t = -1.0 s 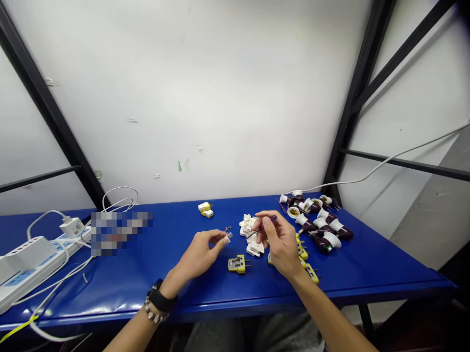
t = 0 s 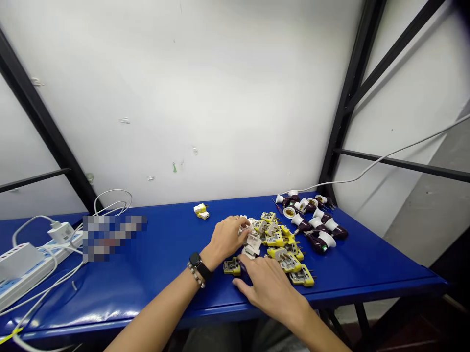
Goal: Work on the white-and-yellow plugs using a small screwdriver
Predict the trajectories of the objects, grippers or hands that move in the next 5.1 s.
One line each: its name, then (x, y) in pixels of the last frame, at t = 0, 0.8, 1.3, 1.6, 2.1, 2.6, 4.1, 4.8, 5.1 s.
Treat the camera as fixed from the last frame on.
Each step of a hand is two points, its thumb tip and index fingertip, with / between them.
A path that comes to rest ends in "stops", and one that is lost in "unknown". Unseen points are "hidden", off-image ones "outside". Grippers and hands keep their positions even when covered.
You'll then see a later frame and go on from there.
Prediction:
small purple screwdriver: (276, 227) (297, 224) (304, 232) (310, 238) (252, 237) (235, 243) (228, 244) (227, 242) (227, 240)
white-and-yellow plug: (200, 208) (200, 208) (201, 208) (198, 208) (225, 267) (226, 267) stops
left hand: (249, 228)/(251, 226) (197, 217)/(195, 210) (201, 212)/(202, 203) (200, 210)/(202, 206) (224, 273)/(229, 257) (227, 272)/(230, 257) (227, 255)/(228, 260) (227, 254)/(231, 254) (225, 253)/(230, 261)
right hand: (240, 279)/(239, 263) (286, 222)/(295, 226) unknown

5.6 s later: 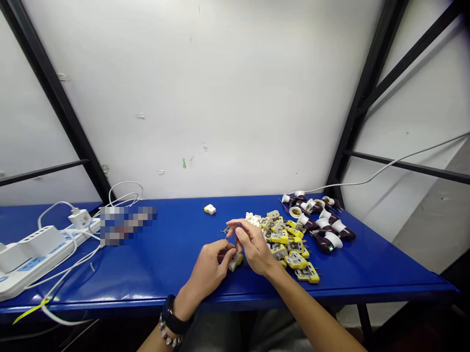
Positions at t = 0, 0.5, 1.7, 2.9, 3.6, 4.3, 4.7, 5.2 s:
small purple screwdriver: (237, 238) (244, 233) (263, 241) hidden hidden (245, 244) (240, 243) (237, 237)
white-and-yellow plug: (236, 260) (235, 259) (235, 258) (292, 228) hidden hidden hidden hidden
white-and-yellow plug: (210, 209) (210, 209) (210, 209) (210, 209) (194, 231) (237, 264) stops
left hand: (236, 249)/(239, 254) (240, 258)/(238, 255) (230, 251)/(229, 238) (236, 224)/(240, 217) (200, 233)/(201, 229) (230, 273)/(237, 247) (233, 272)/(239, 248) (237, 252)/(243, 262)
right hand: (235, 227)/(226, 226) (234, 227)/(231, 230) (251, 241)/(251, 247) (281, 225)/(289, 222) (300, 215)/(288, 219) (243, 222)/(241, 233) (233, 231)/(233, 241) (237, 228)/(236, 230)

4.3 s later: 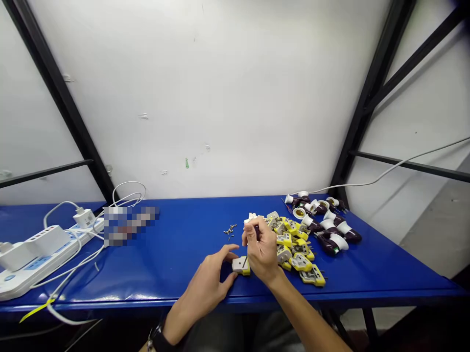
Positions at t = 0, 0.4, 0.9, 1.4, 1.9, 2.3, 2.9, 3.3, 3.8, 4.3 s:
small purple screwdriver: (249, 246) (244, 244) (241, 239) (244, 240) (244, 245) (245, 244) (246, 244) (249, 242) (265, 236) hidden
white plug cover: hidden hidden hidden hidden hidden hidden hidden (241, 262) (240, 263) (227, 240)
left hand: (234, 275)/(240, 249) (236, 274)/(242, 249) (241, 254)/(247, 263) (243, 256)/(246, 265) (242, 256)/(246, 264) (245, 252)/(249, 255) (246, 254)/(248, 256) (246, 274)/(243, 253) (240, 270)/(243, 259) (228, 235)/(228, 245)
right hand: (247, 223)/(245, 234) (237, 233)/(236, 242) (241, 230)/(239, 231) (241, 231)/(237, 236) (239, 232)/(231, 233) (240, 231)/(233, 230) (240, 232)/(233, 226) (248, 229)/(242, 224) (256, 235)/(251, 236) (244, 273)/(244, 256)

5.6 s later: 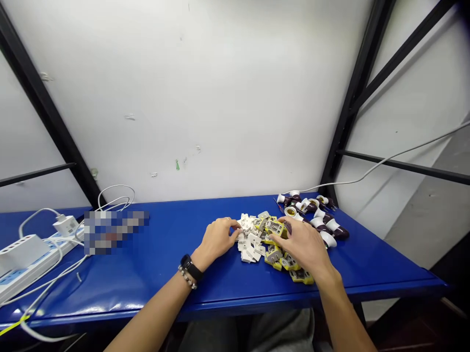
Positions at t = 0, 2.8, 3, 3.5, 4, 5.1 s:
small purple screwdriver: hidden (230, 255) (230, 255) (235, 261) (256, 233) (232, 270)
left hand: (240, 229)/(241, 229) (247, 325)/(251, 266) (238, 265)/(247, 227) (242, 232)/(248, 225) (242, 228)/(243, 225) (221, 264)/(224, 262)
right hand: (274, 231)/(278, 221) (235, 314)/(223, 319) (221, 293)/(220, 236) (238, 271)/(231, 265) (265, 238)/(254, 233) (224, 280)/(226, 263)

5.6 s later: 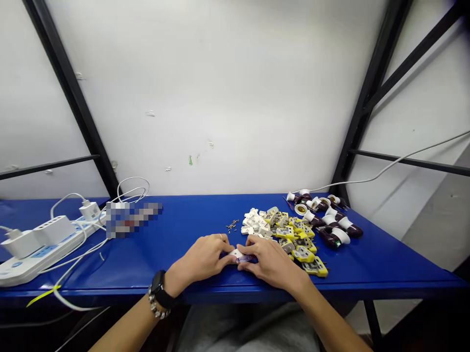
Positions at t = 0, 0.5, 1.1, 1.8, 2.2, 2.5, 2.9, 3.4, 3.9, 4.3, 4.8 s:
small purple screwdriver: (248, 259) (246, 254) (271, 218) (267, 218) (266, 220) (265, 219) (266, 219) (260, 224) (244, 230) (244, 230) (240, 230)
small screw: hidden hidden hidden (242, 220) (241, 221) (240, 220) (239, 219) (244, 240) (238, 251) hidden hidden
left hand: (235, 256)/(233, 261) (238, 255)/(238, 245) (228, 232)/(233, 232) (241, 220)/(244, 222) (239, 220)/(241, 220) (240, 221)/(240, 219) (239, 221)/(239, 219) (245, 243)/(247, 239) (243, 238)/(246, 241) (242, 244)/(243, 250) (238, 248)/(243, 251)
right hand: (239, 266)/(238, 256) (246, 255)/(241, 248) (262, 219)/(255, 220) (269, 212)/(265, 216) (268, 213)/(263, 216) (269, 213)/(264, 217) (270, 213)/(264, 216) (254, 212)/(255, 223) (236, 221)/(239, 233) (231, 226)/(233, 228) (229, 227)/(234, 228)

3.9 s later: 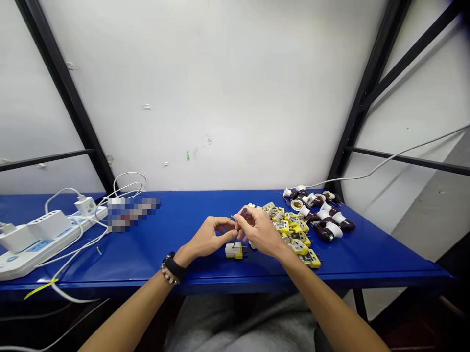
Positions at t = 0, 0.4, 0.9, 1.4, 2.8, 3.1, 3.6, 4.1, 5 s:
small purple screwdriver: (240, 224) (241, 224) (237, 224) (237, 222) (233, 226) (234, 226) (290, 217) (293, 222) (243, 251)
white-and-yellow plug: (234, 250) (235, 251) (235, 251) (234, 251) (235, 254) (235, 254) (209, 241) (189, 223) (189, 223)
left hand: (240, 232)/(242, 235) (239, 238)/(240, 243) (234, 241)/(239, 244) (235, 242)/(239, 242) (230, 244)/(239, 247) (230, 244)/(238, 247) (205, 241)/(208, 235) (256, 257)/(260, 245) (227, 253)/(232, 249)
right hand: (233, 215)/(236, 226) (228, 220)/(230, 222) (226, 221)/(231, 222) (229, 218)/(233, 217) (229, 219)/(227, 219) (228, 220)/(230, 221) (280, 216)/(280, 217) (279, 229)/(288, 225) (228, 271)/(234, 249)

